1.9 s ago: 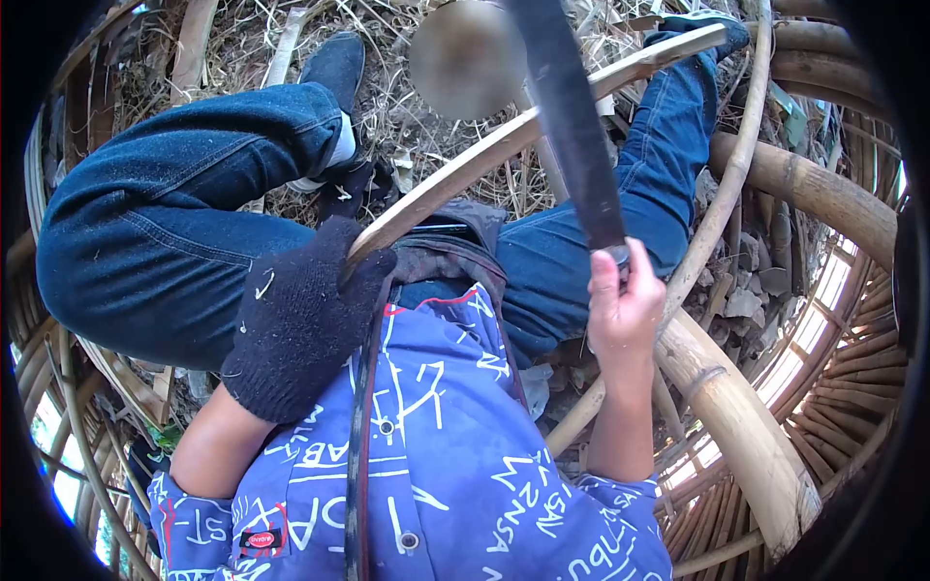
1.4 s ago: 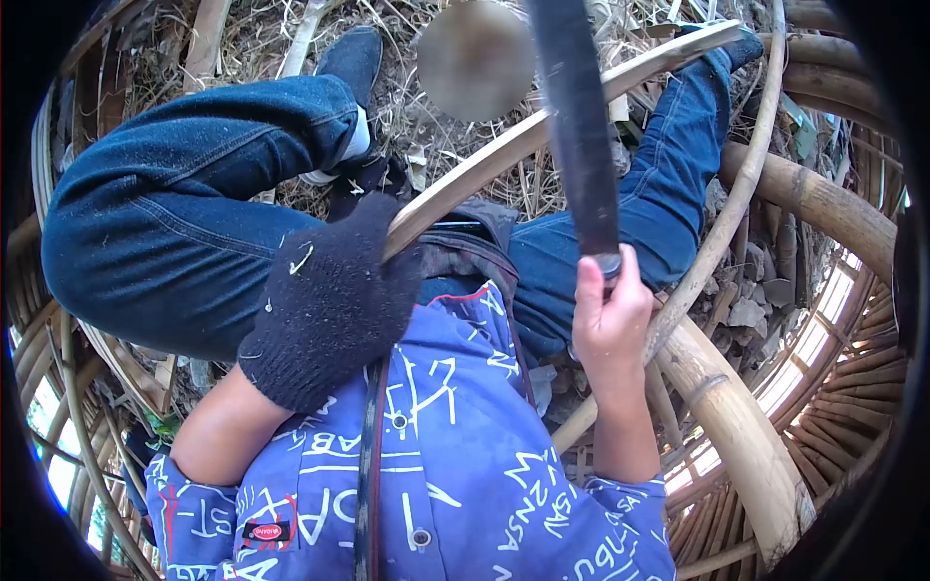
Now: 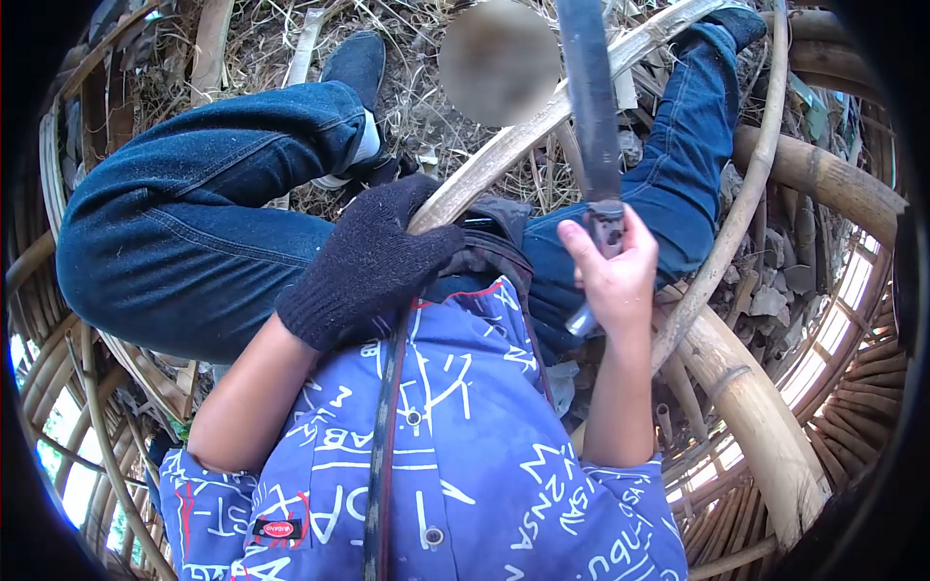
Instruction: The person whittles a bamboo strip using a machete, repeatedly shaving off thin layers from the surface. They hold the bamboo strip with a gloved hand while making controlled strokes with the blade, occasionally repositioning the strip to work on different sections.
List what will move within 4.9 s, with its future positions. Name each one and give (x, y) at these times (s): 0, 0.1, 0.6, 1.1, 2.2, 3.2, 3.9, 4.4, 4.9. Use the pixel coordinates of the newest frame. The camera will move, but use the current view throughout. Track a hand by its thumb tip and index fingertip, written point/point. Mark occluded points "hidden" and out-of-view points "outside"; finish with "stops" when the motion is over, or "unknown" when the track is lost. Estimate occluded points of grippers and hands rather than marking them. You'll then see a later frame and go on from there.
long steel machete: (594, 116) (569, 114) (605, 78) (526, 24) (746, 19) (557, 77) outside outside outside
flat bamboo strip: (535, 128) (525, 134) (515, 155) (596, 91) outside (741, 69) (697, 36) (684, 67) (646, 90)
left hand: (453, 232)/(441, 202) (452, 237)/(443, 204) (411, 276)/(402, 250) (458, 228)/(457, 229) (330, 245)/(334, 256) (640, 218)/(596, 213) (616, 220)/(538, 227) (559, 195)/(570, 163) (522, 208)/(534, 182)
right hand: (561, 219)/(584, 225) (525, 216)/(546, 221) (504, 176)/(532, 164) (505, 196)/(534, 172) (692, 202)/(717, 200) (763, 185)/(782, 205) (718, 161)/(742, 164) (739, 170)/(766, 173) (750, 139)/(766, 153)

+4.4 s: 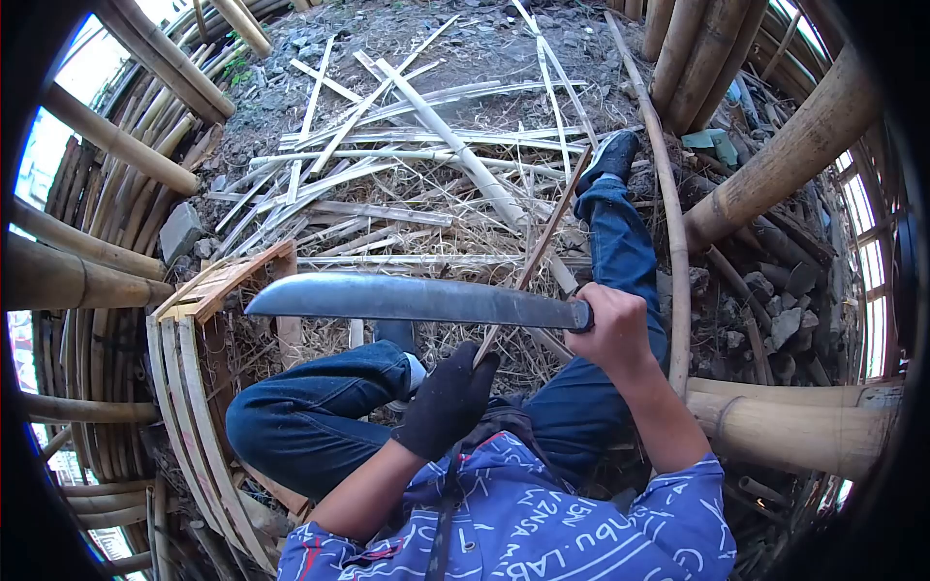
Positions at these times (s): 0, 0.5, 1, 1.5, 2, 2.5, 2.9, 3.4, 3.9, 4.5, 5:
long steel machete: (443, 301) (517, 221) (483, 278) (479, 281) (527, 217) (466, 294) (549, 216) (539, 221) (484, 242) (450, 282) (453, 283)
flat bamboo strip: (520, 286) (519, 303) (498, 312) (498, 309) (499, 326) (486, 341) (495, 350) (475, 337) (478, 326) (490, 328) (489, 326)
left hand: (487, 372)/(489, 358) (484, 384)/(485, 371) (467, 383)/(470, 369) (472, 383)/(476, 371) (475, 396)/(476, 381) (484, 379)/(473, 383) (482, 406)/(473, 408) (462, 375)/(461, 400) (482, 358)/(476, 366) (488, 345)/(485, 363) (483, 348)/(481, 363)
right hand: (572, 311)/(584, 301) (601, 275)/(614, 273) (584, 291)/(592, 290) (570, 286)/(581, 287) (582, 270)/(593, 268) (558, 289)/(568, 283) (588, 269)/(599, 264) (558, 293)/(570, 293) (554, 318)/(563, 306) (557, 294)/(560, 275) (559, 294)/(560, 269)

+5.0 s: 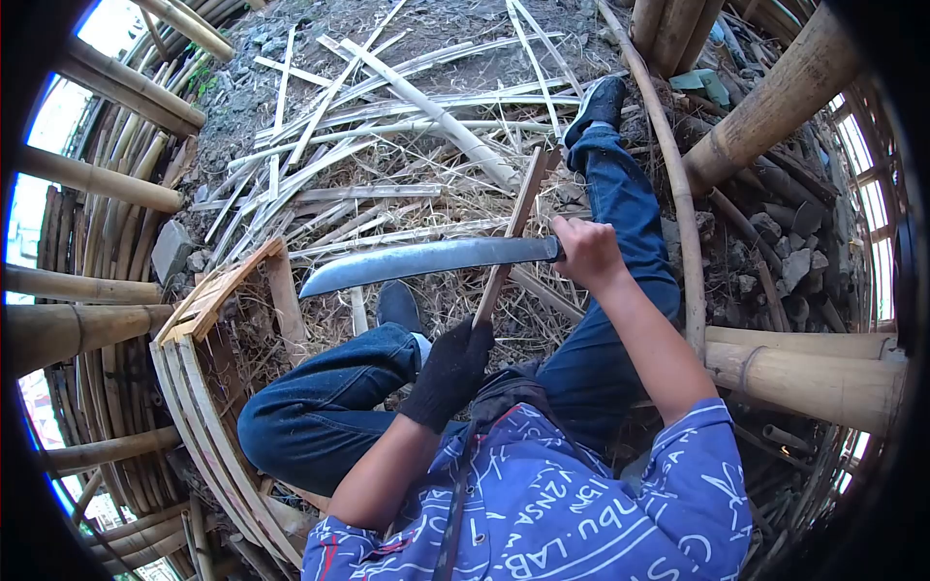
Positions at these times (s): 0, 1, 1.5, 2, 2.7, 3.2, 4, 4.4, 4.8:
long steel machete: (448, 256) (548, 156) (492, 187) (465, 240) (485, 225) (465, 208) (535, 170) (448, 204) (483, 153)
flat bamboo strip: (490, 298) (446, 328) (468, 307) (503, 294) (474, 298) (462, 300) (448, 310) (436, 283) (445, 310)
left hand: (486, 322)/(486, 338) (450, 374)/(447, 363) (466, 332)/(479, 347) (499, 344)/(496, 337) (468, 341)/(468, 347) (462, 340)/(464, 350) (447, 329)/(458, 350) (441, 300)/(450, 321) (458, 336)/(453, 336)
right hand: (561, 254)/(559, 227) (606, 212)/(611, 207) (525, 292)/(545, 289) (570, 241)/(576, 235) (582, 227)/(588, 217) (575, 229)/(578, 219) (569, 223)/(577, 221) (534, 272)/(544, 261) (569, 203)/(575, 192)

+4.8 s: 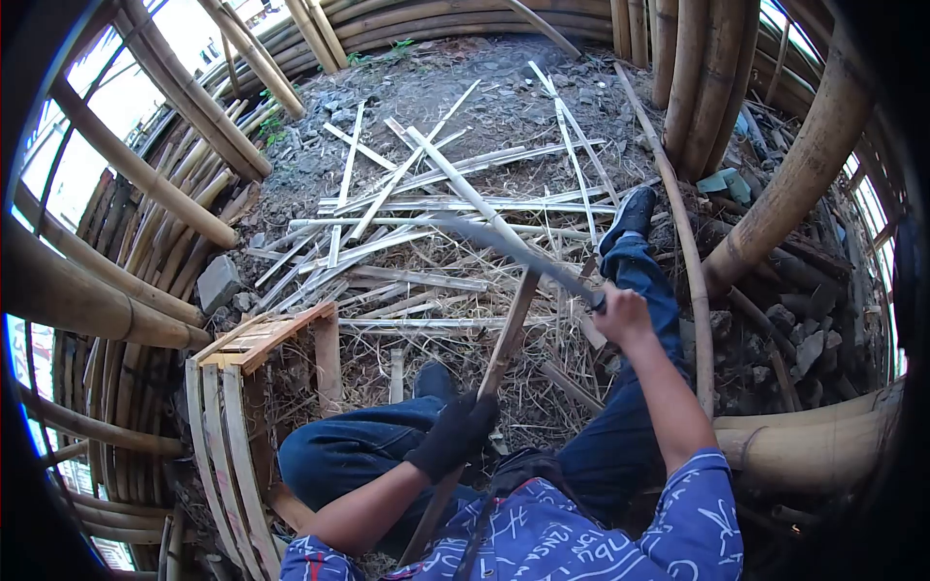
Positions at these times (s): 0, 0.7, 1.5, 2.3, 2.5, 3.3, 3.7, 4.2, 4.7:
long steel machete: (530, 260) (508, 298) (498, 308) (582, 274) (573, 298) (473, 384) (565, 258) (585, 304) (471, 384)
flat bamboo strip: (488, 388) (498, 379) (497, 372) (491, 370) (500, 383) (523, 373) (512, 418) (503, 404) (529, 387)
left hand: (497, 410)/(492, 410) (506, 396)/(500, 409) (501, 390)/(498, 408) (493, 382)/(489, 408) (508, 397)/(505, 415) (517, 435)/(504, 431) (516, 449)/(506, 448) (510, 434)/(505, 437) (519, 436)/(518, 440)
right hand: (599, 308)/(604, 298) (585, 319)/(592, 316) (582, 312)/(589, 309) (579, 372)/(570, 380) (584, 390)/(589, 380) (571, 416)/(592, 388) (610, 349)/(632, 348) (592, 383)/(591, 408) (549, 428)/(587, 412)

